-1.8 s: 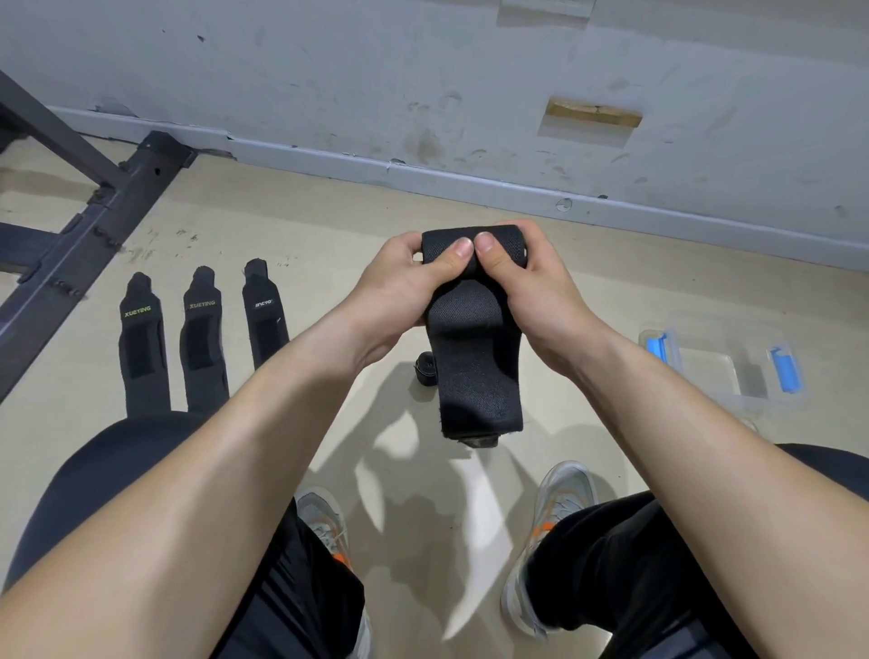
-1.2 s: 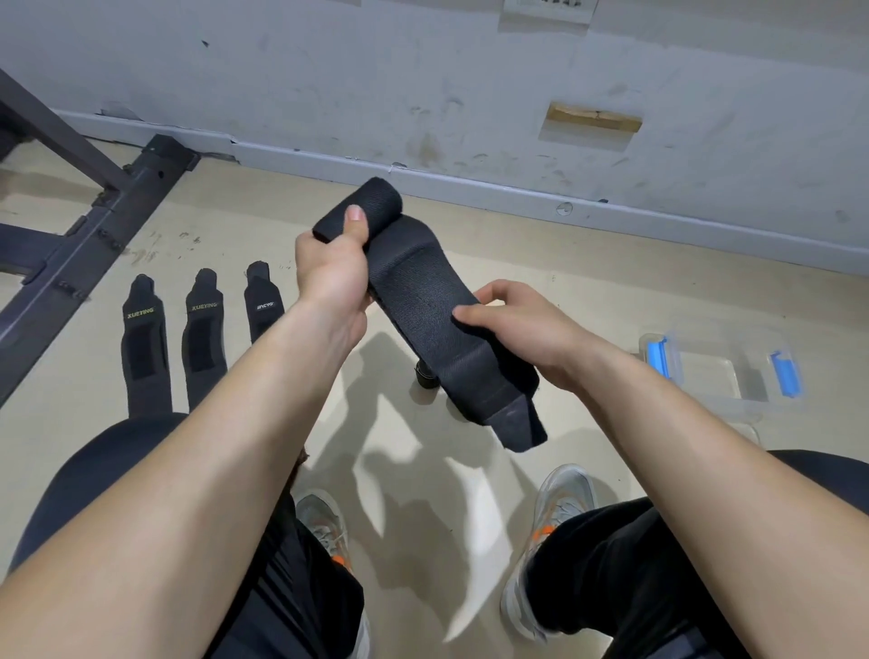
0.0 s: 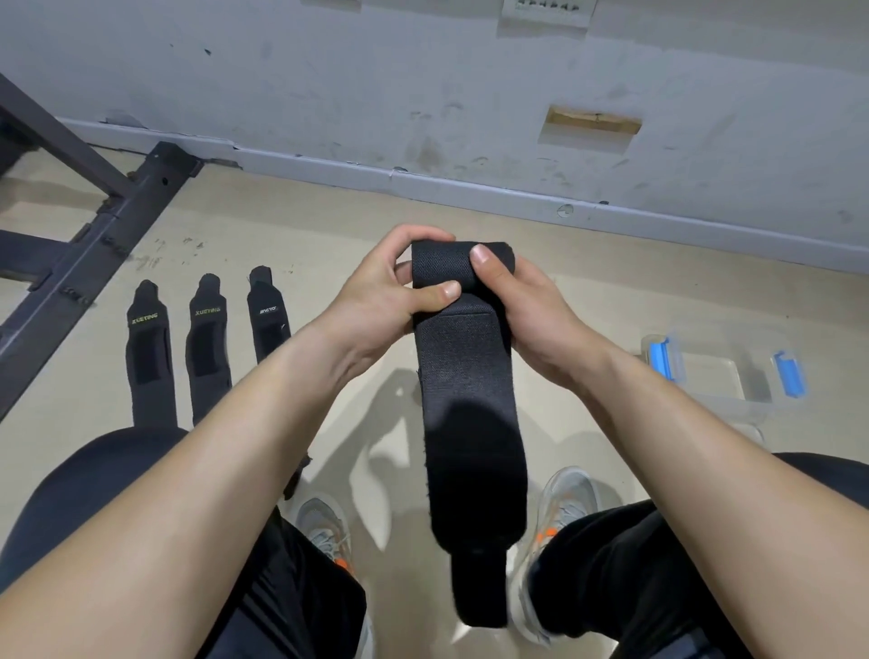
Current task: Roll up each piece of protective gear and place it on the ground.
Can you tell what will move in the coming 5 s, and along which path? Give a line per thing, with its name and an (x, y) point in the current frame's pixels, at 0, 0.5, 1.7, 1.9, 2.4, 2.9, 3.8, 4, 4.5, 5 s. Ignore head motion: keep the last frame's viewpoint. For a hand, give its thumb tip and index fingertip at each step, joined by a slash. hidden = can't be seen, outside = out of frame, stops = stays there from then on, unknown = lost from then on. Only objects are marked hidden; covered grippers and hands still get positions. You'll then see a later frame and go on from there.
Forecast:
long black elastic wrap: (466, 353) (453, 321) (467, 338) (464, 337) (468, 331) (466, 317) (464, 313) (458, 303) (402, 271) (461, 298)
left hand: (457, 291)/(454, 244) (450, 247)/(451, 256) (463, 277)/(451, 245) (459, 256)/(464, 264) (461, 278)/(451, 244) (461, 263)/(453, 249) (452, 254)/(454, 261) (435, 245)/(435, 246) (350, 210)/(337, 220) (450, 267)/(435, 216)
right hand: (473, 252)/(445, 264) (463, 271)/(462, 268) (468, 255)/(445, 262) (462, 265)/(456, 266) (469, 243)/(440, 260) (464, 266)/(467, 256) (461, 277)/(469, 243) (460, 264)/(487, 237) (450, 319)/(453, 337) (459, 267)/(453, 258)

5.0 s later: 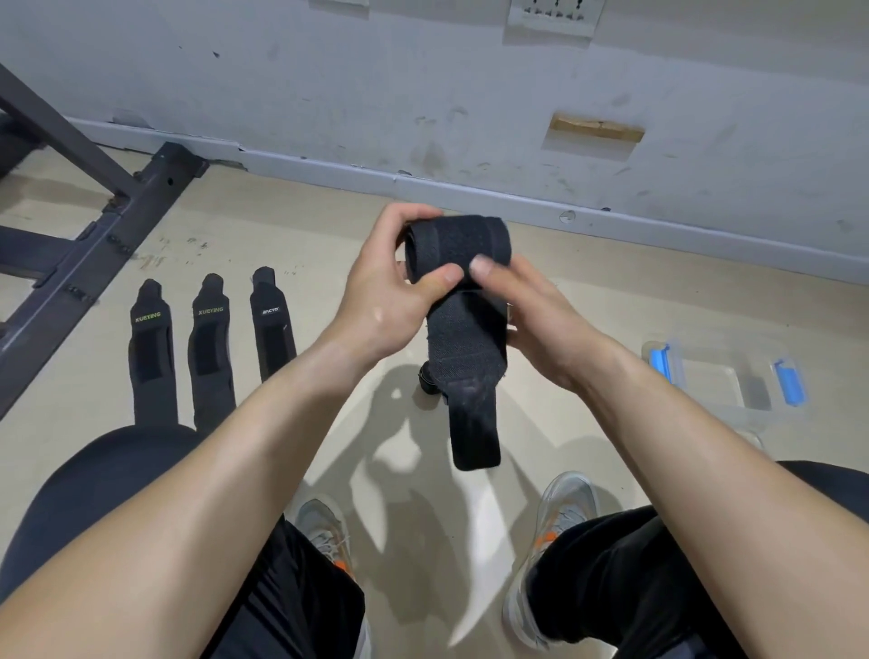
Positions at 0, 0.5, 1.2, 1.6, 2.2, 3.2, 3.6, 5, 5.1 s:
long black elastic wrap: (466, 302) (473, 316) (471, 313) (467, 314) (397, 272) (486, 315) (476, 315) (435, 291) (443, 296)
left hand: (456, 271)/(441, 220) (471, 265)/(459, 248) (467, 294)/(454, 257) (453, 259)/(462, 283) (374, 233)/(370, 253) (475, 300)/(491, 280) (476, 296)/(479, 286) (411, 262)/(427, 270) (424, 268)/(437, 272)
right hand: (465, 271)/(458, 262) (474, 267)/(468, 263) (480, 253)/(464, 267) (468, 269)/(464, 253) (507, 358)/(435, 309) (499, 266)/(494, 269) (484, 270)/(494, 280) (465, 316)/(461, 316) (466, 296)/(470, 307)

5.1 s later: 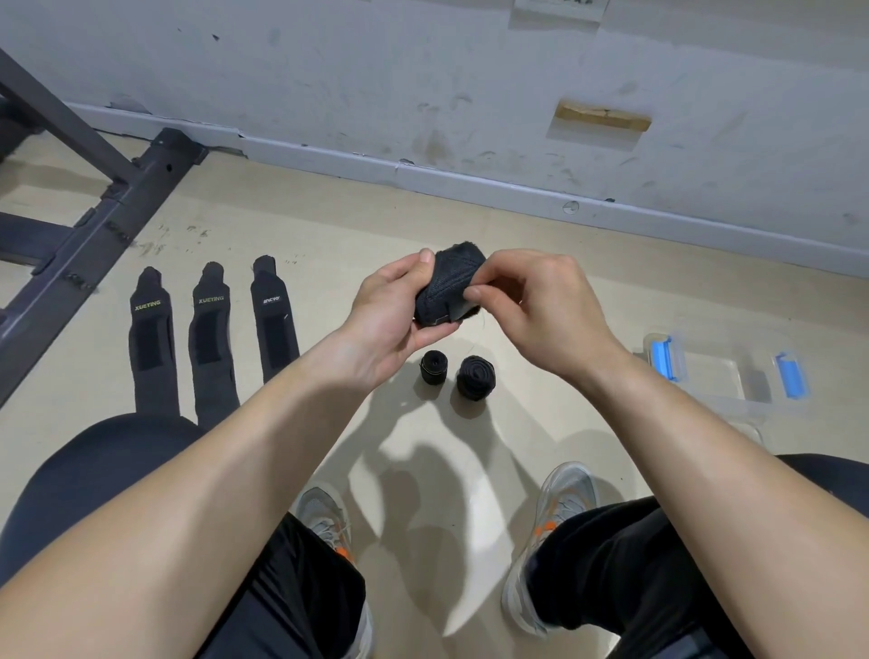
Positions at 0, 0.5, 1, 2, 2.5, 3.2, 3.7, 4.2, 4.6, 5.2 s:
long black elastic wrap: (448, 284) (472, 312) (476, 308) (465, 325) (467, 404) (470, 421) stops
black wrist wrap with white logo: (276, 337) (276, 337) (276, 337) (276, 337) (276, 337) (276, 337) (276, 337) (250, 370) (256, 351) (262, 356)
left hand: (429, 255)/(442, 260) (458, 277)/(465, 287) (477, 263)/(467, 291) (448, 275)/(445, 320) (440, 366)/(453, 400) (449, 435)/(465, 420) (442, 427)/(439, 418) (292, 442)/(296, 435) (284, 428)/(260, 432) (309, 390)/(310, 391)
right hand: (472, 284)/(475, 295) (477, 286)/(496, 283) (480, 265)/(473, 282) (472, 279)/(463, 319) (465, 393)/(466, 409) (455, 413)/(480, 410) (466, 425)/(484, 414) (333, 427)/(341, 415) (308, 424)/(311, 421) (334, 387)/(341, 398)

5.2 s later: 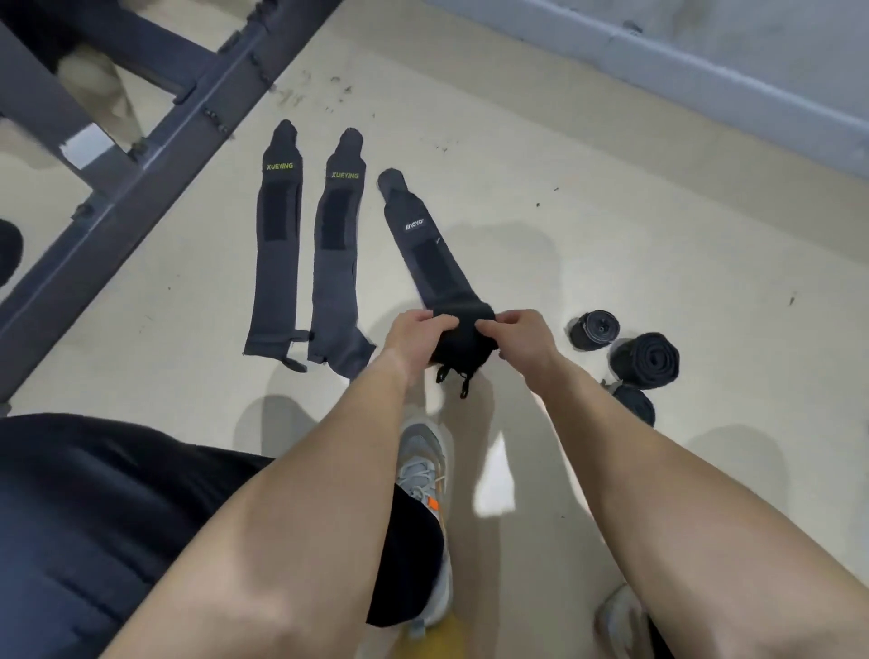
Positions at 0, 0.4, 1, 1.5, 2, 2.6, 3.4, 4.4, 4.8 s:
black wrist wrap with white logo: (441, 283) (497, 275) (702, 285) (752, 277) (787, 295) (765, 318) (717, 301) (704, 309) (708, 293)
left hand: (451, 324)/(450, 324) (495, 265)/(486, 227) outside outside outside outside outside outside outside
right hand: (482, 328)/(489, 345) (581, 270)/(558, 278) outside outside outside outside outside outside outside

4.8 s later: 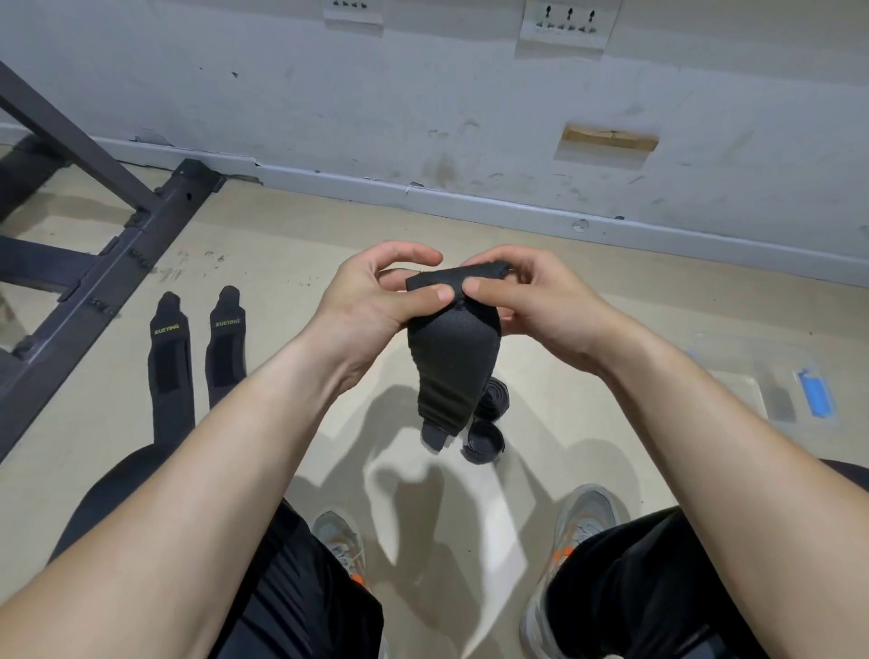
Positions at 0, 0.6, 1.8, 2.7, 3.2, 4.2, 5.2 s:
black wrist wrap with white logo: (455, 342) (455, 354) (459, 349) (479, 350) (442, 335) (454, 333) (462, 346)
left hand: (451, 299)/(438, 261) (451, 297)/(450, 279) (453, 307)/(445, 278) (470, 293)/(457, 279) (459, 283)/(452, 271) (459, 283)/(447, 267) (466, 298)/(457, 269)
right hand: (466, 289)/(460, 276) (471, 289)/(474, 275) (459, 262)/(451, 291) (475, 264)/(471, 282) (464, 273)/(462, 270) (470, 246)/(465, 272) (472, 252)/(459, 283)

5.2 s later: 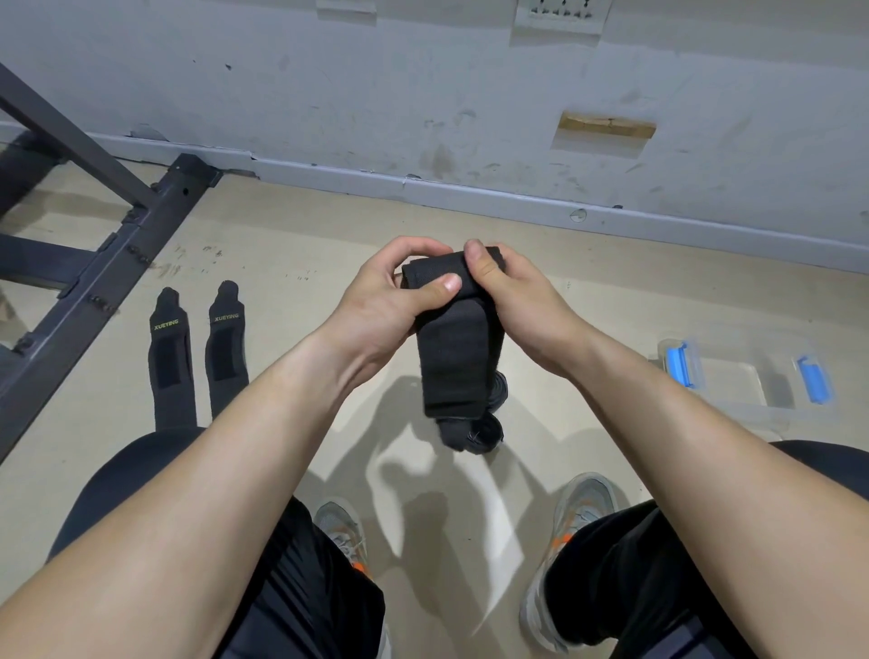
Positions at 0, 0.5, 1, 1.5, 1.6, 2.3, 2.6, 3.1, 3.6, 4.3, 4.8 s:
black wrist wrap with white logo: (456, 333) (461, 329) (459, 330) (463, 338) (457, 333) (468, 335) (458, 324) (468, 325) (456, 324) (452, 311) (421, 294)
left hand: (459, 285)/(450, 256) (452, 254)/(470, 277) (456, 285)/(446, 265) (444, 252)/(462, 283) (446, 263)/(458, 281) (461, 263)/(463, 275) (459, 259)/(455, 269) (460, 283)/(451, 260) (449, 269)/(447, 266) (442, 260)/(454, 273) (376, 228)/(397, 240)
right hand: (464, 239)/(453, 270) (465, 256)/(467, 258) (469, 235)/(456, 269) (455, 271)/(459, 268) (454, 277)/(455, 265) (464, 259)/(465, 272) (460, 266)/(464, 259) (465, 254)/(464, 268) (457, 257)/(454, 262) (459, 257)/(464, 255) (445, 318)/(464, 291)

